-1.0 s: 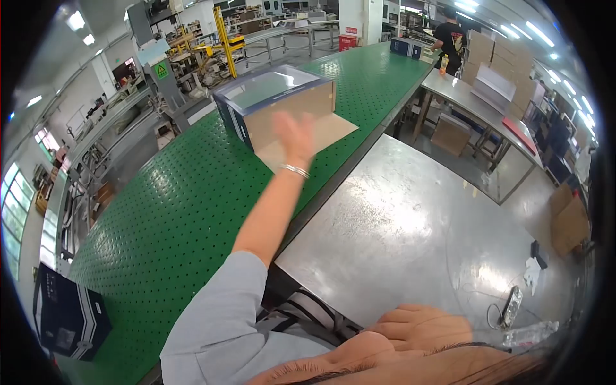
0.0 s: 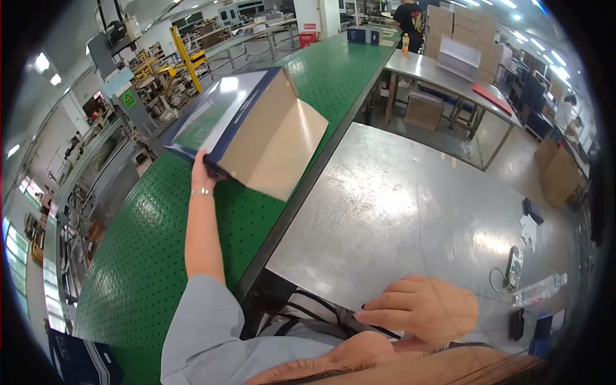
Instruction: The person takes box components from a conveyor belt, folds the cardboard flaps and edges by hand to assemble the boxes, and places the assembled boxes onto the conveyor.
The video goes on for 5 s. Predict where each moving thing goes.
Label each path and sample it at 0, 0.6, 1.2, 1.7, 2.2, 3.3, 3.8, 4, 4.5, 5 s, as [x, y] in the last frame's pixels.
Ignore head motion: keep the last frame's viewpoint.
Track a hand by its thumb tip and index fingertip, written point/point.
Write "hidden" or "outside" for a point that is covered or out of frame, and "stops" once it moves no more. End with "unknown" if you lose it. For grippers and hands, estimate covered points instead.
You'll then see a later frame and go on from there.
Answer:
navy cardboard box with clear window: [248, 130] [391, 203] [408, 228] [418, 232] [413, 228] [414, 217] [414, 215] [407, 213] [434, 223] [433, 224]
left hand: [205, 151]/[214, 153] [314, 166]/[319, 171] [321, 163]/[336, 155] [331, 165]/[344, 162] [328, 164]/[343, 163] [318, 181]/[327, 174] [343, 211]/[350, 167] [338, 204]/[345, 170] [408, 221]/[393, 180] [397, 222]/[390, 180]
right hand: [380, 346]/[371, 320] [489, 221]/[480, 216] [474, 260]/[473, 258] [475, 268]/[474, 268] [451, 285]/[453, 287] [459, 269]/[477, 230] [460, 261]/[471, 230] [467, 243]/[471, 224] [451, 236]/[462, 206] [443, 242]/[445, 215]

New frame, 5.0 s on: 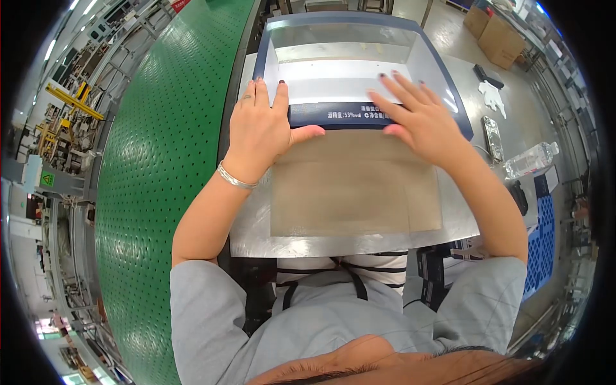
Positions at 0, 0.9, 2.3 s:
navy cardboard box with clear window: [358, 111] [341, 98] [347, 145]
left hand: [314, 127]/[282, 84] [268, 125]/[269, 86] [262, 177]/[236, 144]
right hand: [385, 128]/[373, 94] [393, 73]/[418, 66] [410, 191]/[454, 185]

